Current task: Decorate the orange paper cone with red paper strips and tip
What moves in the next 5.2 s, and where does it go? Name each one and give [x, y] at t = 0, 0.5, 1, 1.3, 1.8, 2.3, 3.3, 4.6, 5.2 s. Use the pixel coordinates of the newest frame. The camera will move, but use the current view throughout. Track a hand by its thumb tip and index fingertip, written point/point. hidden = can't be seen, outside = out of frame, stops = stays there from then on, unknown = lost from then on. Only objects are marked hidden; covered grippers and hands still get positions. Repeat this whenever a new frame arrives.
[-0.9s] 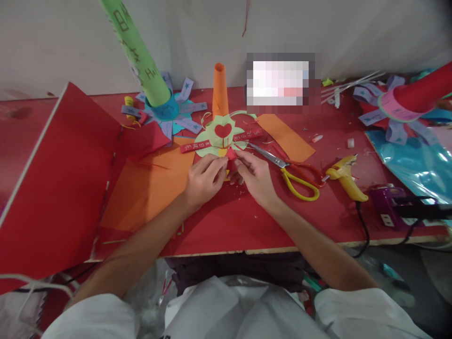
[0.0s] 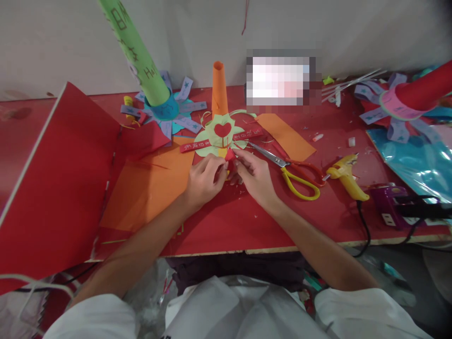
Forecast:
left hand: [225, 165]/[226, 167] [225, 166]/[229, 167] [224, 165]/[231, 162] [224, 165]/[230, 163] [223, 165]/[230, 162] [223, 165]/[230, 162] [221, 165]/[230, 164] [234, 171]/[234, 168] [226, 156]/[224, 160]
right hand: [232, 161]/[227, 152] [232, 163]/[225, 152] [232, 160]/[229, 152] [234, 160]/[235, 154] [234, 161]/[232, 154] [233, 162]/[230, 153] [232, 162]/[231, 154] [236, 158]/[236, 154] [231, 162]/[231, 159]

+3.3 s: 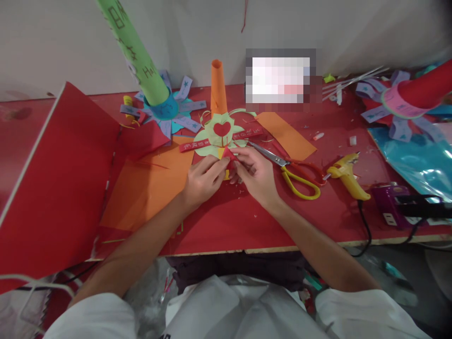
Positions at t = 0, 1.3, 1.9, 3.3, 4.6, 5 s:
small red paper cone tip: [229, 156] [230, 155] [228, 162] [232, 165] [235, 168] [236, 168]
left hand: [220, 164]/[229, 163] [233, 171]/[233, 167] [225, 156]/[223, 160] [230, 163]/[223, 158] stops
right hand: [231, 161]/[229, 153] [235, 157]/[235, 153] [230, 162]/[230, 159] [236, 156]/[235, 156] [240, 159]/[239, 159] [241, 158]/[239, 159]

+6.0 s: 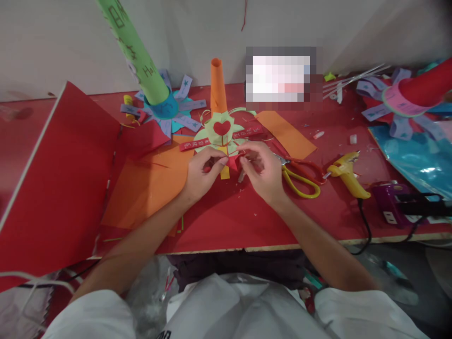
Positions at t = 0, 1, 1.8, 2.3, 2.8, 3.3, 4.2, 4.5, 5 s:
left hand: [228, 159]/[227, 161] [230, 163]/[230, 163] [229, 163]/[229, 162] [230, 165]/[230, 161] [228, 161]/[231, 158] [221, 153]/[222, 152] [229, 165]/[234, 162] [223, 155]/[225, 154] [224, 156]/[227, 153]
right hand: [244, 157]/[239, 153] [232, 161]/[233, 165] [232, 162]/[235, 167] [232, 159]/[241, 168] [238, 153]/[240, 167] [253, 147]/[254, 157] [233, 158]/[240, 169] [243, 149]/[242, 165] [240, 151]/[236, 162]

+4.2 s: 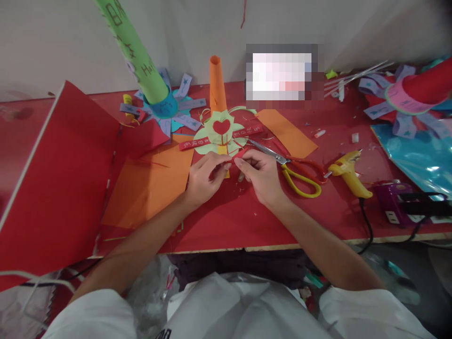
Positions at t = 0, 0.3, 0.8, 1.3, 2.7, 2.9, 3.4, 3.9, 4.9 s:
small red paper cone tip: [234, 164] [230, 156] [233, 158] [233, 158] [230, 154] stops
left hand: [229, 164]/[233, 161] [222, 155]/[224, 153] [224, 155]/[227, 152] [232, 162]/[230, 154] [233, 159]/[228, 153] [233, 159]/[228, 156] [230, 159]/[221, 153] [231, 159]/[225, 160] [192, 135]/[191, 143]
right hand: [233, 158]/[240, 168] [242, 148]/[242, 164] [239, 150]/[235, 161] [237, 152]/[236, 161] [233, 157]/[233, 156] [229, 160]/[231, 158] [231, 161]/[233, 159] [231, 165]/[227, 159] [232, 161]/[231, 156]

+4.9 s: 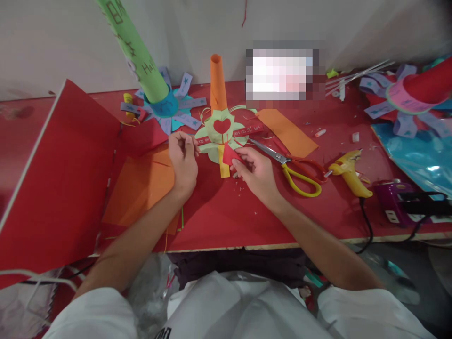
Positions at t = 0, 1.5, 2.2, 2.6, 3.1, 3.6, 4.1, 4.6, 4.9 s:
small red paper cone tip: [230, 154] [232, 157] [226, 150] [204, 38] [216, 68] [217, 62] [216, 64] [219, 74] [224, 67]
left hand: [192, 134]/[191, 142] [209, 143]/[207, 160] [217, 139]/[215, 140] outside/[185, 15] [216, 41]/[212, 46] [234, 62]/[229, 52] [232, 59]/[227, 68] [228, 31]/[232, 51] [228, 36]/[225, 61]
right hand: [232, 160]/[231, 155] [232, 162]/[230, 155] [232, 158]/[233, 146] [239, 154]/[235, 146] [239, 154]/[232, 149] [239, 154]/[231, 152] stops

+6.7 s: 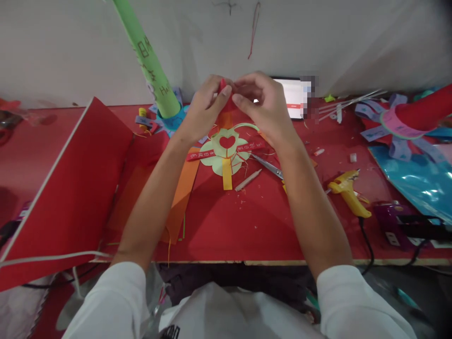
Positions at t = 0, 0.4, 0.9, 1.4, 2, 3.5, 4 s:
small red paper cone tip: [226, 95] [222, 93] [222, 93] [224, 93] [226, 91] [228, 88] [236, 123]
left hand: [234, 88]/[237, 96] [229, 97]/[229, 100] [233, 99]/[222, 110] [230, 102]/[224, 109] [231, 96]/[223, 96] [232, 88]/[227, 92] [240, 124]/[233, 129]
right hand: [230, 92]/[233, 89] [225, 103]/[233, 101] [222, 104]/[233, 104] [226, 102]/[232, 104] [230, 102]/[235, 105] [233, 91]/[237, 99] [235, 128]/[245, 140]

